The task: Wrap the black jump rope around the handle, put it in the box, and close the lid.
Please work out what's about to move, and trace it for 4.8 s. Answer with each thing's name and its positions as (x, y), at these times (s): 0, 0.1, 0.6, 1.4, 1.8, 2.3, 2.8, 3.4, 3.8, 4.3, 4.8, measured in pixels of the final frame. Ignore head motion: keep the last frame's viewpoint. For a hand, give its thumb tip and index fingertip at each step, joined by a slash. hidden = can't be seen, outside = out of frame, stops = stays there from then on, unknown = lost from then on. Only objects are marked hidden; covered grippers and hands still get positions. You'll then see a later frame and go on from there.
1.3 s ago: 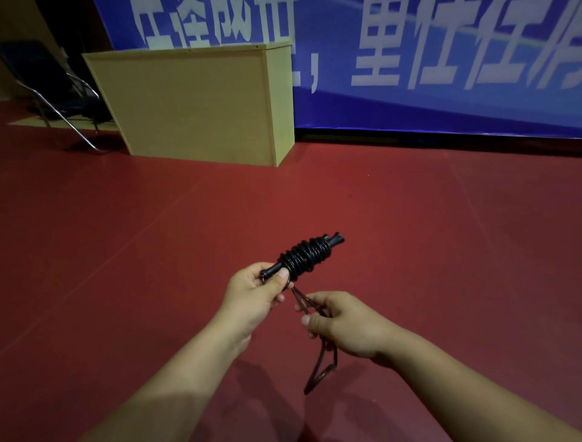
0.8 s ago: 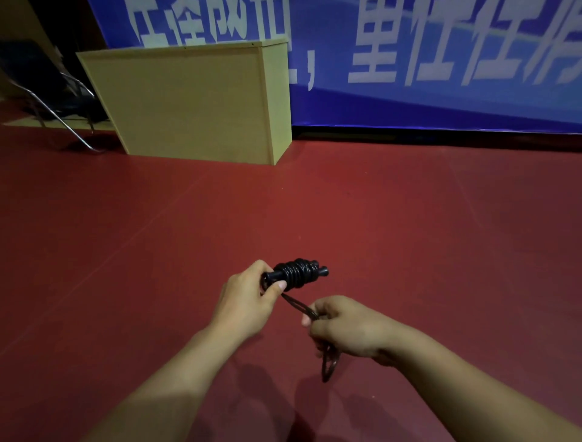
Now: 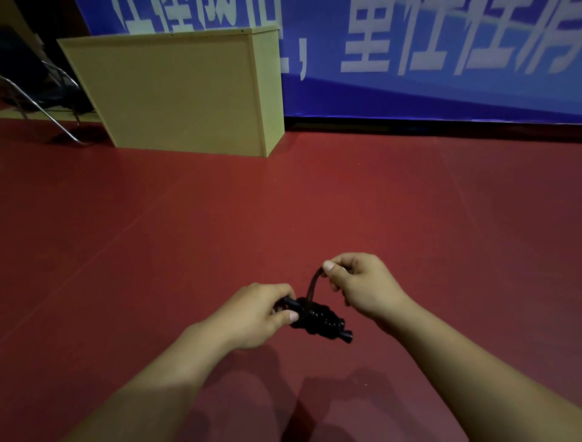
black jump rope: (316, 318) (321, 326) (344, 320) (302, 263) (301, 274) (290, 288) (315, 331) (306, 306) (283, 310) (289, 311) (297, 312)
left hand: (296, 312)/(294, 307) (302, 316)/(300, 311) (308, 306)/(311, 305) (278, 265)/(273, 269) (285, 273)/(274, 276) (284, 282)/(273, 280) (292, 308)/(295, 306) (300, 259)/(313, 265) (286, 261)/(287, 272) (296, 270)/(297, 276) (315, 277)/(307, 282)
right hand: (325, 261)/(324, 276) (325, 260)/(326, 275) (319, 264)/(325, 268) (294, 303)/(298, 308) (288, 309)/(310, 315) (291, 312)/(298, 308) (300, 277)/(307, 290) (322, 252)/(321, 268) (306, 254)/(302, 264) (305, 265)/(301, 263) (306, 254)/(311, 276)

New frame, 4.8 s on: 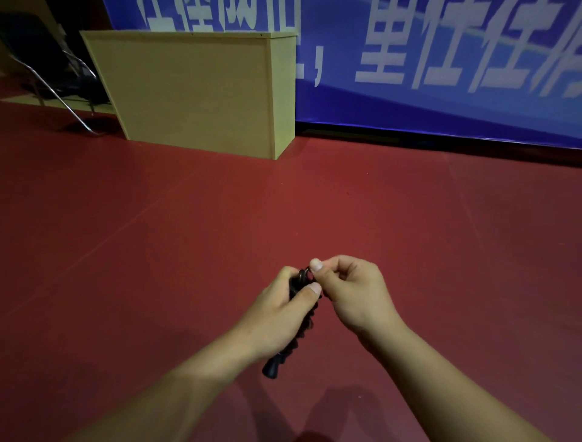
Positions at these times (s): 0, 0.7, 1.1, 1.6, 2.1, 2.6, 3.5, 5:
black jump rope: (299, 317) (236, 292) (120, 418) outside outside outside hidden hidden
left hand: (320, 283)/(311, 288) (266, 288)/(242, 301) (147, 356)/(149, 376) outside outside outside outside outside
right hand: (312, 260)/(315, 282) (264, 253)/(259, 275) (146, 341)/(138, 353) outside outside outside outside outside

